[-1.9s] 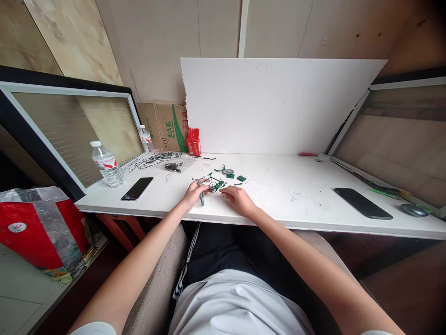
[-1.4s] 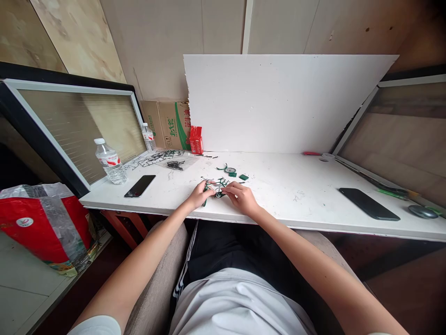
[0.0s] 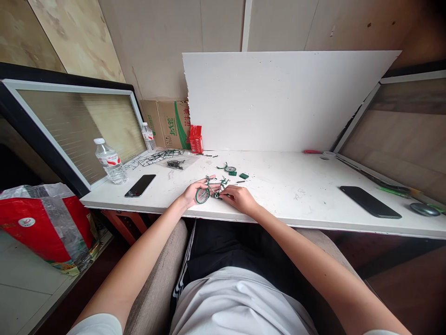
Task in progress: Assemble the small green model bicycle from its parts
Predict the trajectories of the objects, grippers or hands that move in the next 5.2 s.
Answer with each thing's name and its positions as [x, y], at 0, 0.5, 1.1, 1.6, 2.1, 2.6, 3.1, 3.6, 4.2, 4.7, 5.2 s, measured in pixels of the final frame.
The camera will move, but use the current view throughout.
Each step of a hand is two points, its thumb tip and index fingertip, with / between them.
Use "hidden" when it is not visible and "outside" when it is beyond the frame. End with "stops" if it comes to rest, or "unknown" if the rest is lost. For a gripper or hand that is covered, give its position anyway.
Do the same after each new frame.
green model bicycle frame with wheel: [212, 190] [213, 189] [218, 184] [220, 186] [221, 188] [221, 187] [220, 186] [211, 178] [212, 179] stops
left hand: [208, 187]/[217, 178] [208, 183]/[216, 177] [213, 189]/[219, 184] [219, 192]/[222, 185] [223, 195]/[225, 187] [224, 197]/[226, 191] [221, 192]/[224, 188] [213, 181]/[211, 179] [214, 182]/[213, 180] [216, 183]/[215, 180] [218, 184]/[216, 180]
right hand: [222, 196]/[219, 197] [225, 191]/[222, 193] [225, 190]/[223, 190] [223, 192]/[222, 192] [225, 189]/[224, 189] [225, 191]/[223, 190] [229, 187]/[227, 181] [238, 189]/[234, 174] [227, 191]/[228, 176] [230, 190]/[225, 184] [231, 189]/[226, 182]

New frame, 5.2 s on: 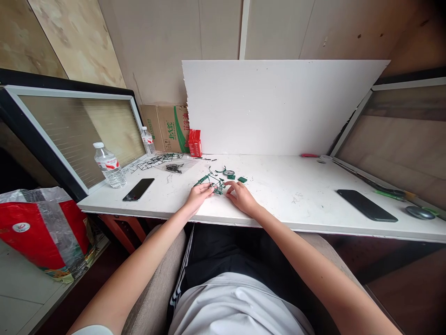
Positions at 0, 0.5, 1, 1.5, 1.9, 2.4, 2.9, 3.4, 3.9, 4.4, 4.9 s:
green model bicycle frame with wheel: [213, 182] [214, 183] [214, 182] [214, 184] [216, 186] [221, 192] stops
left hand: [216, 188]/[214, 184] [217, 190]/[215, 185] [216, 189]/[214, 184] [217, 189]/[215, 184] [220, 191]/[218, 187] [224, 198]/[226, 196] [224, 199]/[227, 197] [224, 199]/[227, 196] stops
right hand: [229, 193]/[224, 186] [229, 192]/[226, 190] [228, 193]/[227, 196] [229, 192]/[228, 195] [231, 188]/[226, 191] [227, 192]/[224, 195] stops

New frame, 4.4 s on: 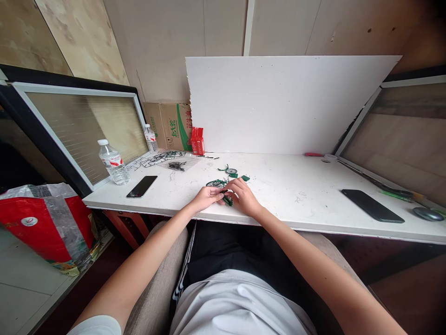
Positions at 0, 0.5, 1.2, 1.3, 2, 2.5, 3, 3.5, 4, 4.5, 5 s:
small thin black screwdriver: hidden hidden hidden hidden hidden [241, 184] [238, 177] [234, 184] [233, 184] stops
right hand: [229, 192]/[224, 191] [228, 191]/[225, 194] [232, 188]/[227, 185] [239, 182]/[233, 178] [246, 186]/[241, 187] [245, 183]/[240, 185] [242, 174]/[240, 174] [234, 183]/[232, 183] [233, 184]/[231, 184] [231, 186]/[231, 186] [230, 188]/[227, 189]

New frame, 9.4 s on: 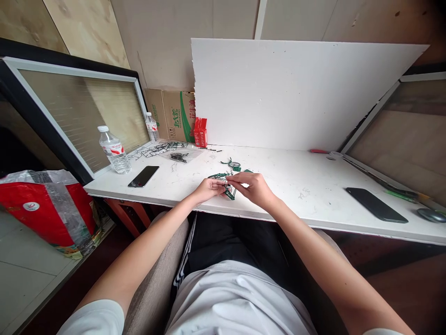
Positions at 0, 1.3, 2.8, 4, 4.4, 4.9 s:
small thin black screwdriver: [229, 180] [231, 182] [240, 169] [247, 176] stops
right hand: [231, 183]/[225, 181] [229, 184]/[226, 183] [244, 171]/[247, 172] [252, 182]/[248, 176] [236, 197]/[234, 183] [235, 193]/[233, 185]

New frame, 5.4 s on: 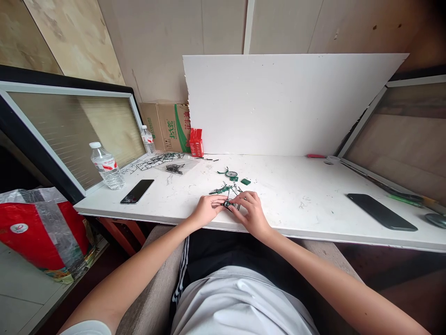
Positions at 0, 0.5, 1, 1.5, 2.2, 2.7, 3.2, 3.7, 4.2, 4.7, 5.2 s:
left hand: [226, 207]/[229, 198] [227, 207]/[229, 200] [225, 208]/[228, 200] [225, 203]/[224, 195] [228, 204]/[226, 192] [225, 195]/[226, 200] [225, 196]/[226, 196] [224, 197]/[226, 192] [222, 193]/[225, 193] [225, 198]/[226, 194] [224, 198]/[225, 194]
right hand: [232, 206]/[230, 203] [232, 208]/[228, 204] [231, 209]/[229, 205] [233, 206]/[240, 191] [233, 202]/[234, 201] [232, 205]/[235, 203] [232, 207]/[232, 201] [233, 206]/[231, 201] [232, 208]/[230, 204] [231, 212]/[230, 207] [231, 212]/[230, 207]

